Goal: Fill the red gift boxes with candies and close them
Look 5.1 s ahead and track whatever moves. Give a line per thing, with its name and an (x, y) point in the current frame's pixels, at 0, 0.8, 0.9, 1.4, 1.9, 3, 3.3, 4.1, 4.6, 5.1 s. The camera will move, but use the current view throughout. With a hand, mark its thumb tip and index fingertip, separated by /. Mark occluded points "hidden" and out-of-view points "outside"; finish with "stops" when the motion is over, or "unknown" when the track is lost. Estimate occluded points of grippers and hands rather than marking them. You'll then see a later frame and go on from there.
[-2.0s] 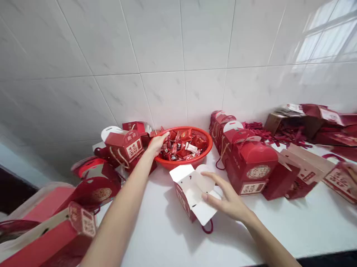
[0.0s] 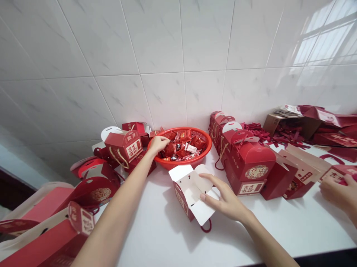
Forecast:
red gift box with red cord handles: (191, 194) (192, 195) (191, 195) (193, 194) (193, 193) (194, 197) (195, 203) (198, 202) (223, 210) (263, 209)
handful of red wrapped candies: (167, 148) (167, 155) (167, 154) (187, 166) (191, 182) hidden hidden hidden hidden hidden
left hand: (168, 143)/(170, 145) (175, 155)/(174, 152) (175, 151)/(173, 150) (200, 159)/(192, 163) (212, 162)/(202, 171) (178, 200)/(177, 175) (185, 215)/(188, 195) (190, 199)/(197, 187) (220, 213)/(218, 195) (266, 257)/(250, 209)
right hand: (201, 195)/(198, 176) (201, 195)/(198, 173) (200, 196)/(198, 173) (200, 195)/(198, 171) (199, 195)/(197, 170) (201, 189)/(202, 167) (205, 191)/(199, 181) (202, 214)/(209, 186) (229, 238)/(244, 213) (255, 220)/(286, 202)

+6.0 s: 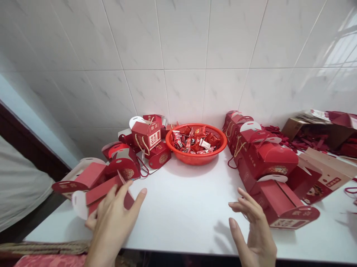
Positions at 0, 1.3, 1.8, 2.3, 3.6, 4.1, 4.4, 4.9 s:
red gift box with red cord handles: (103, 199) (198, 181) (203, 182) (206, 178) stops
handful of red and gold wrapped candies: hidden hidden hidden hidden hidden (183, 147) (184, 149) (183, 138)
left hand: (140, 189)/(132, 181) (185, 186)/(194, 168) (192, 190)/(192, 167) (190, 152)/(192, 147) (189, 124)/(187, 125) (191, 142)/(188, 141) (192, 148)/(190, 147) (188, 127)/(189, 132)
right hand: (233, 216)/(236, 201) (205, 193)/(207, 166) (212, 187)/(219, 167) (216, 183)/(221, 166) stops

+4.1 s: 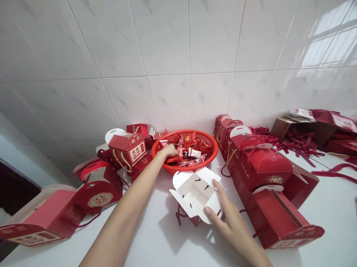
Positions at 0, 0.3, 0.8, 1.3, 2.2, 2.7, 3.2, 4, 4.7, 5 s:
red gift box with red cord handles: (196, 196) (196, 196) (196, 197) (197, 197) (196, 196) (199, 196) (199, 199) (201, 203) (195, 214) (198, 216)
handful of red and gold wrapped candies: (173, 159) (173, 161) (170, 150) (172, 154) (183, 157) (181, 156) (198, 186) (196, 232) stops
left hand: (181, 152)/(179, 151) (182, 159)/(180, 158) (176, 137)/(178, 141) (178, 143)/(171, 146) (191, 154)/(190, 153) (201, 149)/(198, 153) (214, 170)/(206, 174) (207, 156)/(204, 163) (171, 199)/(173, 189) (181, 197)/(183, 192)
right hand: (207, 206)/(213, 181) (207, 206)/(213, 181) (207, 206)/(212, 181) (207, 206)/(212, 181) (207, 207)/(212, 181) (208, 205)/(216, 179) (209, 203)/(215, 177) (210, 203)/(216, 179) (211, 220)/(217, 188) (218, 237)/(216, 200)

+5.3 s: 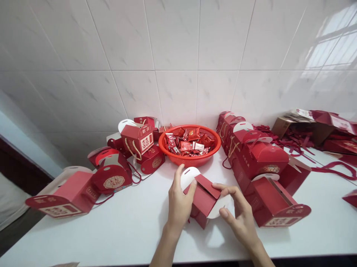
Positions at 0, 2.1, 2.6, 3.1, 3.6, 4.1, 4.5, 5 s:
red gift box with red cord handles: (204, 197) (319, 169) (340, 187) stops
red gift box with gold cord handles: (137, 137) (137, 137) (137, 137) (138, 134) (168, 150) (201, 189) (199, 188) (201, 185)
left hand: (192, 178)/(185, 164) (178, 196)/(182, 192) (147, 174)/(146, 169) (148, 136)/(144, 124) (166, 155)/(165, 152) (204, 200)/(209, 210) (198, 203)/(209, 189) (193, 191)/(184, 175)
right hand: (219, 208)/(220, 195) (308, 163)/(348, 163) (312, 162)/(331, 159) unknown

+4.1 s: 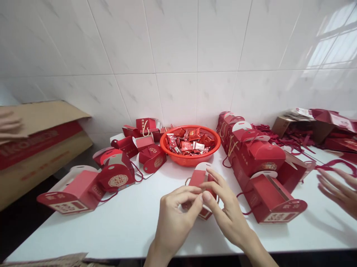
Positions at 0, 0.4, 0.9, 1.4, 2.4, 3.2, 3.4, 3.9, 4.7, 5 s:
red gift box with gold cord handles: (201, 187) (199, 186) (202, 183) (203, 183) (199, 180) (199, 180) (199, 180) (199, 180) (201, 179) (201, 183)
large red candy packet with cartoon print: hidden hidden hidden hidden hidden (193, 127) (197, 133) (200, 139) (202, 124) (206, 165)
left hand: (203, 195)/(208, 205) (198, 199)/(208, 186) (193, 188)/(184, 173) unknown
right hand: (203, 192)/(198, 191) (207, 190)/(207, 193) (219, 184)/(219, 175) (204, 196)/(213, 171) (203, 196)/(211, 172) (203, 196)/(210, 172) (203, 196)/(210, 172) (203, 196)/(209, 172) (204, 193)/(210, 171) (204, 192)/(212, 169)

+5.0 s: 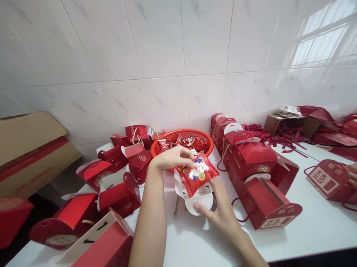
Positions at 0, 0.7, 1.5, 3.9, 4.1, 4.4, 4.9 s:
large red candy packet with cartoon print: (197, 173) (193, 180) (194, 177) (193, 186) stops
small red and white wrapped candy: hidden hidden hidden hidden hidden (172, 156) (196, 162)
left hand: (194, 164)/(191, 164) (188, 175)/(188, 177) (190, 172)/(189, 174) unknown

